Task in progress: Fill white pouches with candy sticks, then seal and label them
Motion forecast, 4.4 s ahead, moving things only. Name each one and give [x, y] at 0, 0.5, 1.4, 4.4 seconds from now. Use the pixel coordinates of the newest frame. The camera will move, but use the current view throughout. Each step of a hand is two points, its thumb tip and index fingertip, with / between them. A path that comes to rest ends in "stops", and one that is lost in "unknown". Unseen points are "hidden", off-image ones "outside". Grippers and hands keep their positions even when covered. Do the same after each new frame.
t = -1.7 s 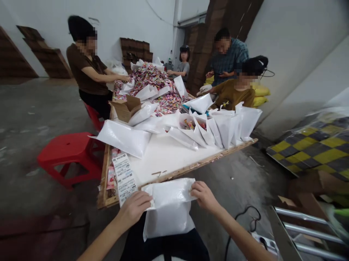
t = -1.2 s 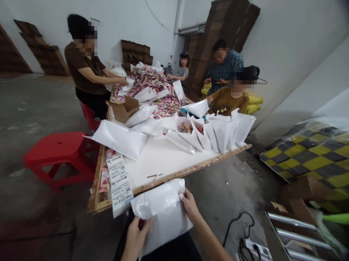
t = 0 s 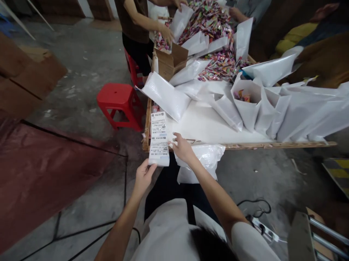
white bubble pouch: [165, 96] [165, 96] [165, 96] [228, 92]
strip of shipping labels: [159, 139] [155, 148] [160, 131] [161, 130]
printed shipping label: hidden [156, 168] [213, 194] hidden
left hand: [158, 164]/[159, 162] [155, 141]/[157, 143] [158, 138]/[155, 140] [192, 107]/[194, 100]
right hand: [168, 142]/[171, 134] [165, 159]/[159, 154] [259, 214]/[260, 218] [245, 126]/[249, 111]

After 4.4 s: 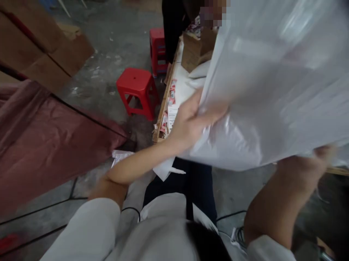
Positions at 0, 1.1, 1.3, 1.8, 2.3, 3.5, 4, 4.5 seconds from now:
white bubble pouch: [273, 94] [214, 167] [212, 166] [210, 167] [209, 169] [225, 166] stops
strip of shipping labels: [171, 123] [171, 123] [171, 123] [171, 123] [171, 123] [175, 139] [168, 143] [174, 141]
left hand: [221, 106]/[225, 98] [206, 138]/[202, 136] [207, 139]/[202, 136] [205, 141]/[201, 137] [191, 147]/[189, 151] [173, 168]/[171, 164] [152, 187]/[159, 170] [179, 147]/[177, 146]

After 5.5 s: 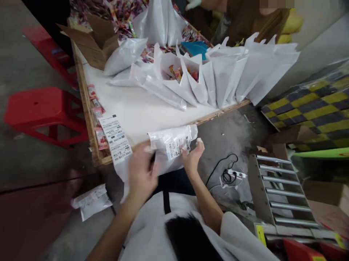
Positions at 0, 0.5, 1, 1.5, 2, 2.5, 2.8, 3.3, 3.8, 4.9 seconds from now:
white bubble pouch: [162, 90] [162, 90] [162, 90] [160, 97] [193, 87] [156, 156] [158, 153] [160, 152] [157, 158] [165, 157]
left hand: [151, 160]/[144, 147] [174, 167]/[163, 158] unknown
right hand: [181, 147]/[193, 139] [190, 146]/[184, 145] [152, 119]/[152, 116] [149, 78]/[147, 77] [173, 145]/[186, 141] [181, 125]/[185, 115] [173, 129]/[177, 132] [132, 124]/[130, 124] [217, 130]/[217, 135] [156, 163]/[149, 156]

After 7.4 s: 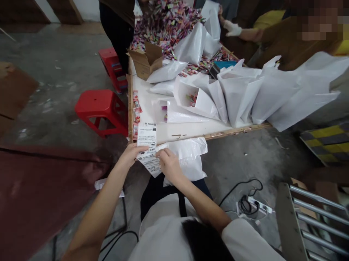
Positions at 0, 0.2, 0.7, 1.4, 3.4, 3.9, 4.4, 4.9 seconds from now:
white bubble pouch: [188, 159] [188, 159] [188, 159] [181, 160] [134, 171] stops
white bubble pouch: [180, 112] [180, 112] [180, 112] [180, 112] [199, 161] [183, 158] stops
strip of shipping labels: [148, 147] [145, 145] [139, 141] [145, 140] stops
printed shipping label: [152, 164] [148, 159] [211, 155] [184, 156] hidden hidden hidden hidden
right hand: [163, 157]/[154, 157] [158, 159]/[151, 161] [211, 152]/[232, 142] [194, 159]/[196, 154] [218, 144]/[220, 137] [185, 131]/[184, 129] unknown

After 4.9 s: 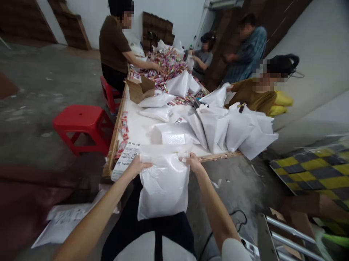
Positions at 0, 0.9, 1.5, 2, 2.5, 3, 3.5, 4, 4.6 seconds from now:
white bubble pouch: [163, 181] [161, 185] [161, 192] [160, 188] [160, 188] [163, 190] [167, 189] [146, 185] hidden
strip of shipping labels: [125, 161] [125, 161] [130, 162] [128, 156] [128, 150] [124, 157] stops
printed shipping label: hidden hidden hidden [129, 166] [127, 175] [167, 185] [169, 185] [155, 181] hidden
left hand: [155, 164]/[152, 159] [144, 167]/[145, 172] [123, 167]/[120, 168] [130, 152]/[130, 153] [127, 156]/[127, 154] [123, 152]/[119, 146] [158, 208]/[158, 191] [136, 202]/[134, 194] unknown
right hand: [179, 157]/[181, 157] [171, 186]/[171, 172] [147, 181]/[144, 176] [134, 161]/[134, 157] [145, 173]/[143, 177] [178, 187]/[188, 179] [175, 189]/[180, 181] [178, 175]/[174, 170] [163, 144]/[168, 143]

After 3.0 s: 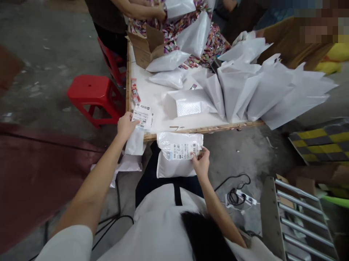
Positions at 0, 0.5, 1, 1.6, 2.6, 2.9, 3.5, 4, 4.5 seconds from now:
white bubble pouch: [178, 154] [181, 155] [164, 149] outside hidden hidden hidden hidden hidden
white bubble pouch: [190, 103] [190, 103] [190, 103] [191, 105] [179, 127] [178, 137] [181, 142] [178, 147] [179, 141]
printed shipping label: [182, 151] [183, 151] [172, 146] hidden hidden hidden hidden hidden hidden
left hand: [138, 122]/[133, 116] [175, 168]/[173, 156] [157, 162]/[154, 156] outside [173, 155]/[170, 150] [160, 131]/[161, 131] [162, 123]/[160, 116] [162, 125]/[160, 121] [168, 128]/[163, 122]
right hand: [193, 152]/[202, 146] [189, 155]/[192, 149] [194, 142]/[189, 138] [176, 113]/[182, 112] [166, 156]/[164, 147] [193, 119]/[197, 121] [162, 117]/[160, 115] [271, 125]/[263, 121] [193, 126]/[195, 126]

